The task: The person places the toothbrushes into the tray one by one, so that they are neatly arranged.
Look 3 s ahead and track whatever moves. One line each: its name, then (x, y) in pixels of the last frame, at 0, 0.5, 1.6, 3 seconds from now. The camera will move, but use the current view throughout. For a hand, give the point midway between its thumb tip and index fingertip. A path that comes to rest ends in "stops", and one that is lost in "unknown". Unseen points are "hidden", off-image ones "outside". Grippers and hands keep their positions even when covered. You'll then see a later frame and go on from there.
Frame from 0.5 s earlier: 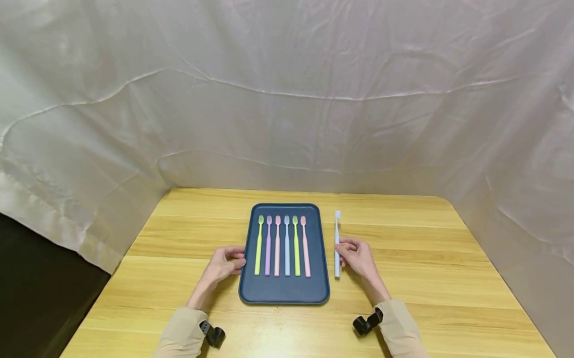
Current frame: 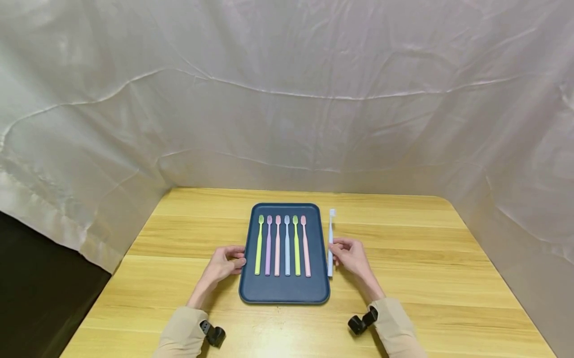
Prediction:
light blue toothbrush: (331, 244) (324, 244) (318, 244) (316, 246)
right hand: (331, 244) (324, 244) (318, 246) (315, 246)

